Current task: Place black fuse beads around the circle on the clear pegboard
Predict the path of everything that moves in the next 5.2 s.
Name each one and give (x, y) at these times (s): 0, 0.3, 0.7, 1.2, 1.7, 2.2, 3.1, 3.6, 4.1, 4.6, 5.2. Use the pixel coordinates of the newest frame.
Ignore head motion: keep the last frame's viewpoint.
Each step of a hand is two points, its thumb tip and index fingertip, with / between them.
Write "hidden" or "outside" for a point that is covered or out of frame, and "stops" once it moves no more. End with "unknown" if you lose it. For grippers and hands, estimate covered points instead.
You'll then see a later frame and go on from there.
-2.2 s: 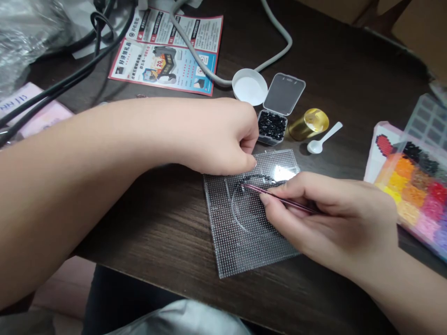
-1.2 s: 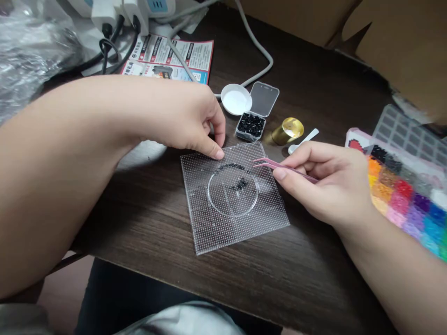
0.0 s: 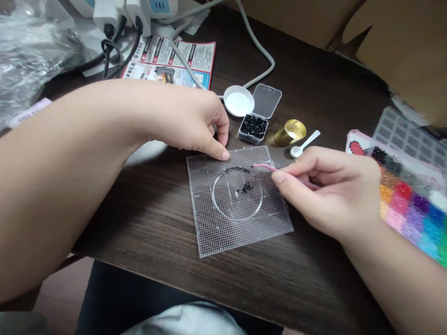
pink tweezers: (281, 172) (261, 193) (259, 192) (258, 191) (296, 183) (290, 178) (288, 178) (286, 176) (284, 176) (285, 176) (281, 183)
left hand: (225, 156)/(213, 153) (233, 162)/(218, 156) (232, 161)/(219, 159) (231, 161)/(219, 156) (231, 160)/(220, 158) (230, 158)/(231, 151) (228, 156)/(221, 150) (234, 154)/(222, 151) (232, 151)/(220, 152) (236, 154)/(223, 151) (223, 159)/(221, 153)
right hand: (263, 176)/(278, 193) (254, 192)/(258, 214) (255, 189)/(261, 211) (255, 189)/(258, 207) (275, 184)/(287, 191) (276, 177)/(289, 190) (269, 179)/(285, 192) (269, 176)/(282, 188) (268, 177)/(283, 190) (268, 179)/(283, 188) (269, 180)/(276, 194)

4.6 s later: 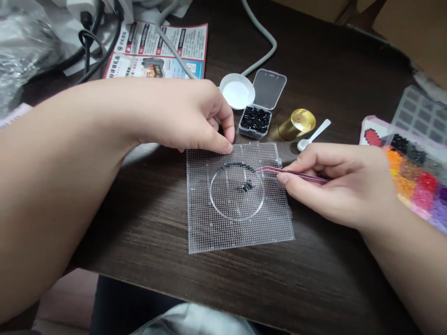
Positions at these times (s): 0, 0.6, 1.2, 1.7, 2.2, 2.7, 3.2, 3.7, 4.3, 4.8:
pink tweezers: (292, 174) (288, 182) (287, 187) (288, 186) (286, 187) (287, 186) (288, 186) (288, 185) (292, 178) (290, 177)
left hand: (236, 153)/(223, 149) (223, 158)/(221, 151) (230, 151)/(224, 150) (225, 151)/(220, 146) (228, 155)/(223, 153) (230, 156)/(223, 152) (229, 157)/(222, 153) (230, 158)/(221, 152) (230, 152)/(221, 152) (222, 150)/(219, 153)
right hand: (273, 177)/(290, 188) (274, 180)/(283, 195) (277, 183)/(282, 199) (276, 182)/(285, 199) (270, 184)/(282, 200) (269, 181)/(284, 199) (273, 181)/(287, 199) (272, 181)/(286, 199) (279, 175)/(288, 194) (279, 173)/(288, 192)

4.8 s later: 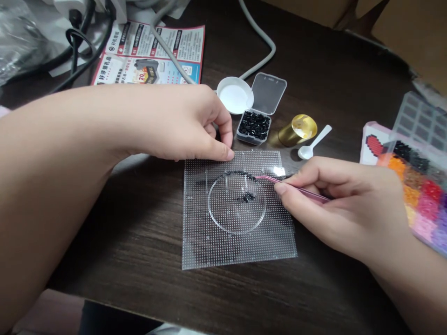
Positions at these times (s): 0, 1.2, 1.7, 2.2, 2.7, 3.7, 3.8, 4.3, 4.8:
pink tweezers: (291, 186) (274, 206) (269, 197) (268, 196) (269, 197) (321, 138) (325, 136) (302, 140) (300, 157)
left hand: (219, 155)/(216, 159) (234, 162)/(223, 161) (243, 168)/(228, 164) (233, 167)/(227, 163) (231, 172)/(229, 165) (233, 161)/(227, 160) (237, 150)/(230, 153) (221, 135)/(191, 131) (229, 156)/(191, 152)
right hand: (280, 182)/(289, 202) (270, 198)/(276, 225) (266, 192)/(274, 218) (264, 192)/(272, 214) (265, 192)/(272, 214) (319, 148)/(307, 167) (320, 143)/(306, 161) (285, 144)/(299, 166) (285, 157)/(299, 180)

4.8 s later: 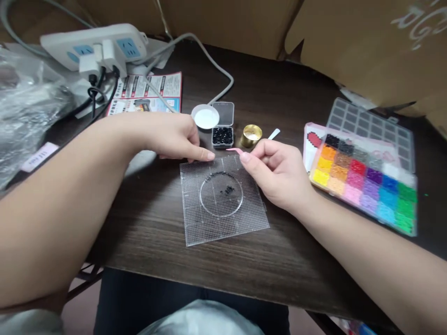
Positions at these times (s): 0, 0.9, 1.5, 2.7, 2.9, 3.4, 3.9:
pink tweezers: (241, 154) (240, 167) (238, 171) (235, 170) (236, 165) (239, 163) (237, 168)
left hand: (207, 161)/(176, 160) (211, 165)/(183, 161) (210, 166)/(182, 160) (197, 170)/(181, 162) (197, 169)/(182, 162) (210, 162)/(183, 160) (205, 163)/(184, 162)
right hand: (222, 154)/(251, 170) (227, 168)/(225, 168) (228, 171)/(221, 171) (215, 175)/(230, 179) (215, 173)/(234, 175) (229, 172)/(243, 174) (230, 174)/(236, 178)

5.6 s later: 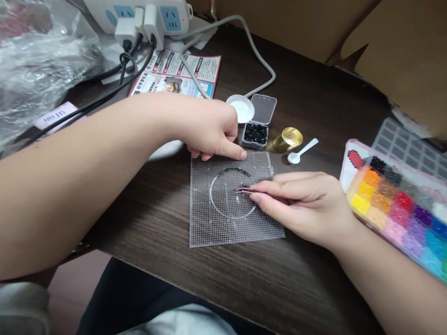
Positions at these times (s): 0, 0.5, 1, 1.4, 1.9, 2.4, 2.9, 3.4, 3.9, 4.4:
pink tweezers: (261, 193) (258, 194) (264, 188) (252, 188) (248, 188) stops
left hand: (240, 165)/(211, 157) (241, 166)/(213, 155) (244, 161)/(217, 158) (250, 163)/(224, 162) (250, 163)/(220, 164) (248, 164)/(222, 163) stops
right hand: (250, 193)/(241, 196) (249, 193)/(235, 196) (252, 186)/(241, 187) (246, 186)/(237, 191) (243, 185)/(235, 194) (241, 186)/(231, 191) (241, 187)/(228, 190) (241, 186)/(230, 196) (240, 186)/(228, 190) (243, 185)/(231, 188)

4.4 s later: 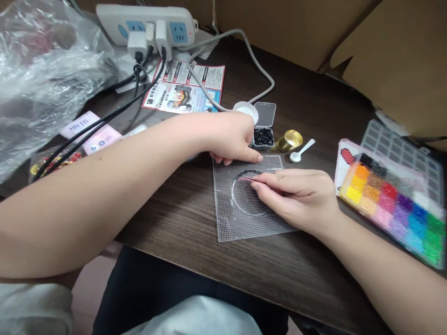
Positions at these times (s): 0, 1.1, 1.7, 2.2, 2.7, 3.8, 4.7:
pink tweezers: (258, 182) (276, 190) (276, 190) (276, 191) (280, 181) (280, 181) (280, 186)
left hand: (257, 165)/(233, 162) (242, 172)/(222, 159) (242, 170)/(223, 159) (241, 170)/(221, 159) (244, 171)/(220, 159) (244, 170)/(221, 160) (252, 167)/(228, 159)
right hand: (252, 183)/(242, 186) (265, 192)/(257, 200) (265, 192)/(255, 196) (266, 193)/(257, 200) (269, 185)/(265, 187) (270, 183)/(265, 185) (263, 190)/(257, 185)

